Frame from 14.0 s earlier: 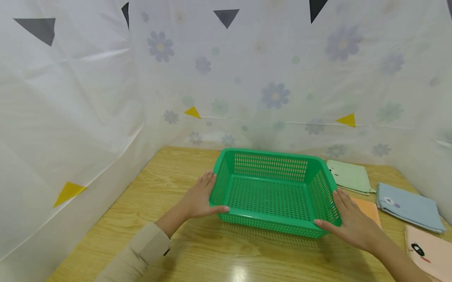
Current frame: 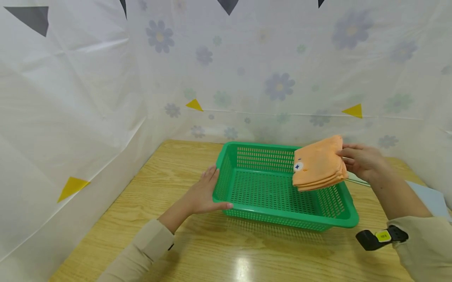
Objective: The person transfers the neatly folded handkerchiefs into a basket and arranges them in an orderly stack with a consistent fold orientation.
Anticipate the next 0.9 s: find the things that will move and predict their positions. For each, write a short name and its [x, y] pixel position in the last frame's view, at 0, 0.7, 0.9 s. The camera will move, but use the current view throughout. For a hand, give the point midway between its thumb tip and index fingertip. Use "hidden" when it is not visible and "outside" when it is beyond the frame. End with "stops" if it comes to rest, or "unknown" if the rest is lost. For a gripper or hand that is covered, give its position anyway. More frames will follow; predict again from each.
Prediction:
folded orange handkerchief: [319, 163] [306, 166] hidden
right hand: [338, 149] [320, 150] unknown

